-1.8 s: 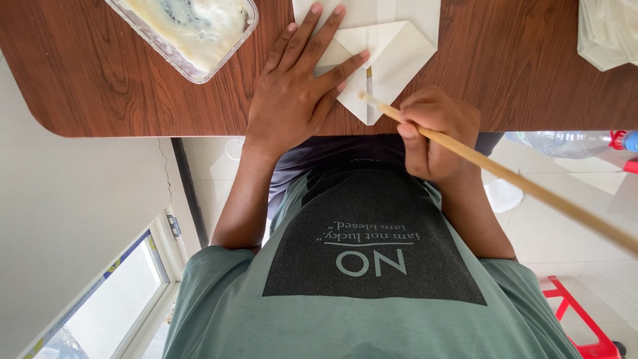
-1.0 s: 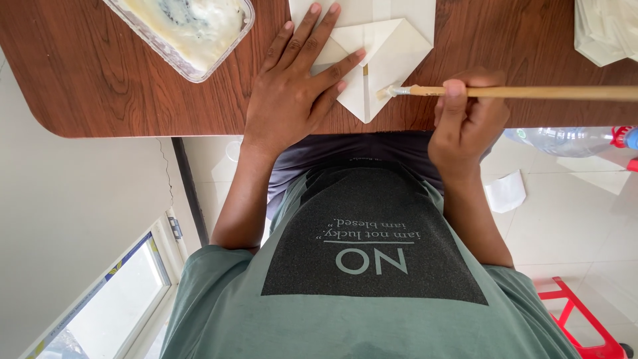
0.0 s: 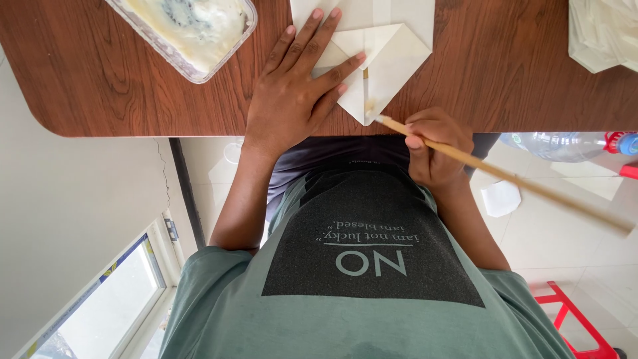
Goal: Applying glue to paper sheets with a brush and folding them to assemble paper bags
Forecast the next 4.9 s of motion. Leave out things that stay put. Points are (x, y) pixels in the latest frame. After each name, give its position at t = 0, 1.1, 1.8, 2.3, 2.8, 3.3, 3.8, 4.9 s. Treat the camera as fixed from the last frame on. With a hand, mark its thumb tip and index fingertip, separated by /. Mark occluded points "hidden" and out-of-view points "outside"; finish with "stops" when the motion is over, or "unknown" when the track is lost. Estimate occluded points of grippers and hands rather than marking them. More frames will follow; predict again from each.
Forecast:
wooden glue brush: (488, 168) (510, 130) (501, 169) (505, 164) (514, 177) (486, 173) (468, 160) (339, 72)
white paper bag: (365, 37) (369, 39) (368, 43) (368, 43) (367, 43) (368, 43) (367, 38) outside
left hand: (346, 78)/(366, 52) (342, 79)/(367, 54) (331, 82)/(366, 54) (331, 83)/(366, 53) (334, 82)/(365, 53) (334, 84)/(365, 53) (335, 82)/(365, 53) (216, 83)/(222, 78)
right hand: (412, 136)/(412, 129) (434, 134)/(422, 130) (420, 129)/(414, 117) (434, 131)/(427, 118) (440, 125)/(441, 117) (427, 130)/(426, 119) (398, 129)/(389, 115) (400, 47)/(413, 39)

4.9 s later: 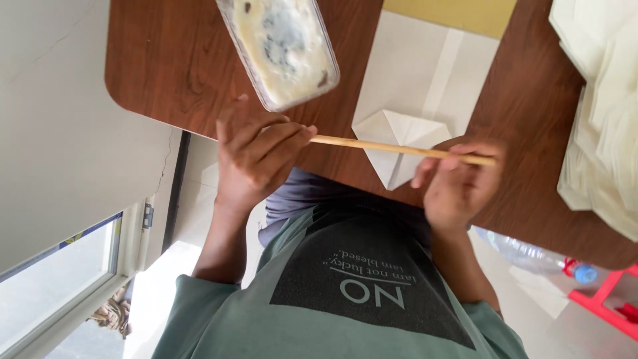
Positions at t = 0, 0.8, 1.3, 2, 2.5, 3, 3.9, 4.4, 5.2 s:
wooden glue brush: (384, 148) (284, 48) (283, 48) (286, 63) stops
white paper bag: (419, 92) (419, 92) (419, 92) (419, 122) (419, 129) (427, 114) (418, 108) (416, 110) (418, 117)
left hand: (305, 133)/(312, 131) (234, 67)/(238, 67) (247, 79)/(221, 53) (377, 183)/(391, 159) (383, 180)/(390, 162) (390, 164)/(382, 164) (386, 155)/(395, 154) (376, 158)/(405, 144) (391, 157)/(401, 153)
right hand: (451, 158)/(459, 154) (342, 49)/outside (340, 43)/outside (401, 194)/(405, 196) (403, 188)/(407, 192) (442, 167)/(441, 155) (419, 153)/(432, 160) (416, 162)/(432, 161) (422, 160)/(428, 172)

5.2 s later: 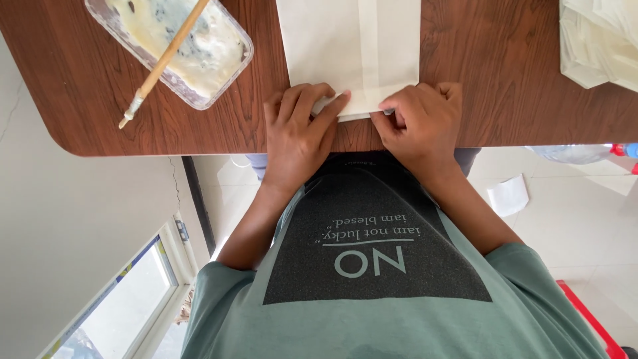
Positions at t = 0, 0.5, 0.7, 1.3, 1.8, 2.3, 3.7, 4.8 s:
white paper bag: (351, 48) (352, 65) (362, 78) (407, 116) (316, 155) (276, 178) (507, 15) (628, 38)
yellow cardboard template: hidden hidden outside outside (123, 102) (53, 176) (367, 0) (367, 0)
left hand: (339, 107)/(346, 99) (353, 146)/(354, 135) (357, 152)/(360, 151) (333, 173)/(327, 164) (135, 170)/(134, 138) (39, 239)/(49, 203) (424, 124)/(393, 106) (481, 151)/(469, 155)
right hand: (376, 96)/(385, 108) (395, 133)/(402, 144) (410, 147)/(413, 173) (399, 206)/(392, 195) (388, 207)/(382, 206) (362, 206)/(349, 179) (431, 123)/(429, 117) (493, 157)/(462, 163)

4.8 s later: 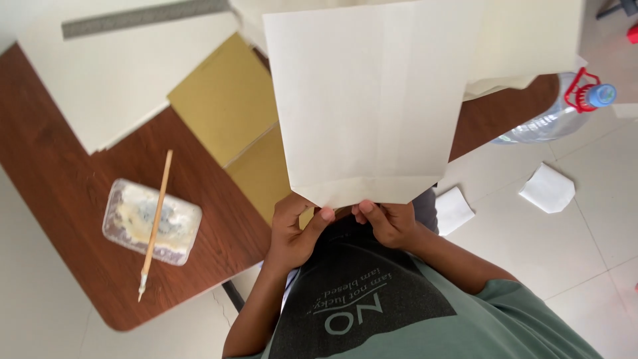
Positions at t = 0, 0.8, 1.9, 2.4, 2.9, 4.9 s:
white paper bag: (369, 108) (488, 4) (447, 48) stops
white paper sheet: (125, 65) (125, 65) (125, 65) (132, 51) (126, 51) (90, 167)
steel ruler: (148, 16) (148, 16) (148, 16) (148, 16) (98, 13) outside
left hand: (332, 209)/(332, 213) (354, 212)/(357, 217) (179, 236)/(169, 228) (128, 127)/(106, 97) (96, 107)/(96, 104) (132, 308)/(127, 309)
right hand: (367, 201)/(356, 214) (436, 128)/(408, 105) (168, 113)/(164, 103) (175, 95)/(166, 70) (160, 72)/(178, 77) (180, 124)/(102, 121)

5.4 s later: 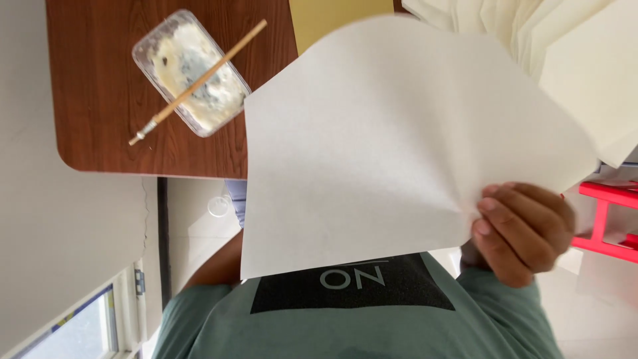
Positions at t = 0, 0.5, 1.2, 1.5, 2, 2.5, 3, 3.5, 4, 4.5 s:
yellow cardboard template: (329, 15) (362, 83) (173, 111) (162, 127) (364, 115) (380, 77) (361, 76) (351, 79) (347, 65) (332, 60)
clear plastic glue tub: (191, 73) (191, 73) (191, 73) (191, 73) (191, 73) (191, 73) (180, 84) (145, 97) stops
white paper sheet: (399, 150) (372, 211) (396, 133) (383, 143) (286, 103) (273, 118) (273, 118) (273, 118) (284, 117) (283, 113)
left hand: (292, 176)/(293, 173) (321, 157)/(327, 157) (152, 211)/(126, 217) (142, 227)/(106, 244) (258, 247)/(277, 219) (279, 148)/(279, 133) (192, 128)/(184, 137) (175, 144)/(156, 145) (284, 138)/(272, 105) (282, 138)/(274, 103)
right hand: (490, 228)/(485, 228) (457, 263)/(474, 247) (464, 204)/(460, 207) (449, 196)/(422, 177) (385, 197)/(396, 188) (409, 167)/(412, 128) (400, 149)/(397, 124) (396, 144)/(394, 135) (390, 130)/(393, 97) (345, 156)/(345, 132)

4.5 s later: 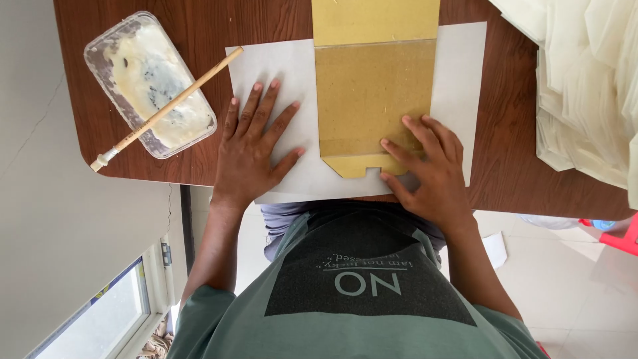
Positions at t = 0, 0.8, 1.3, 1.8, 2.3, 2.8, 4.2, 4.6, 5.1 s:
left hand: (306, 146)/(299, 104) (308, 145)/(285, 99) (308, 145)/(285, 99) (307, 146)/(285, 99) (308, 145)/(285, 99) (308, 145)/(285, 99) (307, 146)/(285, 99) (308, 145)/(284, 100) (240, 209)/(240, 202)

